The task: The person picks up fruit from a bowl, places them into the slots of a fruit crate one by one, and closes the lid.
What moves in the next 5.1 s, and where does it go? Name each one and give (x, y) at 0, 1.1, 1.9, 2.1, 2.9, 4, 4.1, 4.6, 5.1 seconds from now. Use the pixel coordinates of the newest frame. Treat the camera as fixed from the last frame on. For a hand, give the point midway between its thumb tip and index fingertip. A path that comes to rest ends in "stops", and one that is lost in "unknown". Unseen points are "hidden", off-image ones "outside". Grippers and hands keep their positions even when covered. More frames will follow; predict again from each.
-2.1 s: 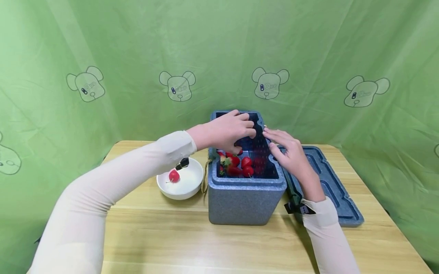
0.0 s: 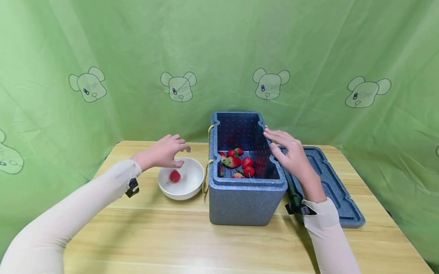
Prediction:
red cherry: (175, 176) (176, 176) (177, 175) (178, 175) (179, 170) (188, 140) (190, 137) (217, 124) (235, 125)
left hand: (198, 157) (189, 174) (188, 176) (189, 176) (191, 173) (201, 142) (203, 139) (229, 125) (247, 125)

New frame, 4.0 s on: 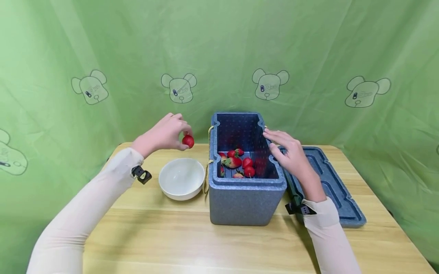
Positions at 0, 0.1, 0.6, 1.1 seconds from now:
red cherry: (188, 141) (190, 138) (216, 124) (234, 125)
left hand: (201, 143) (203, 139) (228, 125) (246, 125)

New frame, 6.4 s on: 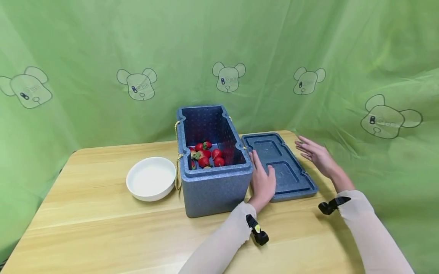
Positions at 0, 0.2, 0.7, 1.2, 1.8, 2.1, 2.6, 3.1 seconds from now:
blue-gray foam crate lid: (278, 164) (278, 164) (277, 164) (277, 164) (283, 153) (289, 142) (289, 117) (263, 88)
left hand: (271, 156) (270, 159) (270, 164) (270, 165) (276, 157) (284, 149) (290, 132) (267, 112)
right hand: (311, 140) (309, 145) (301, 153) (301, 156) (309, 143) (318, 133) (322, 109) (301, 85)

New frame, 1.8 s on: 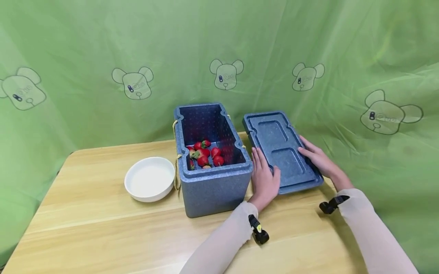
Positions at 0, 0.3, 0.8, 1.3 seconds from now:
blue-gray foam crate lid: (283, 151) (289, 139) (289, 115) (262, 87)
left hand: (276, 155) (284, 147) (290, 130) (267, 110)
right hand: (309, 141) (318, 130) (322, 106) (301, 82)

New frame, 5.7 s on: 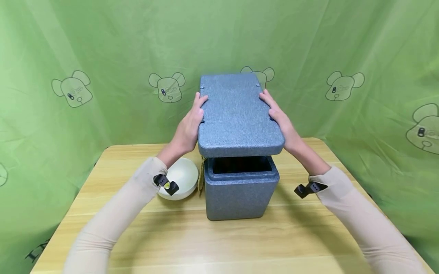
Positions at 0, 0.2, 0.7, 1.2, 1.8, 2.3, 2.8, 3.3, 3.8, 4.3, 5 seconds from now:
blue-gray foam crate lid: (237, 113) (238, 119) (238, 128) (238, 133) stops
right hand: (275, 102) (274, 108) (273, 119) (273, 125) (273, 127) (271, 128) (272, 130) (273, 131) (273, 131) (274, 131) (266, 125)

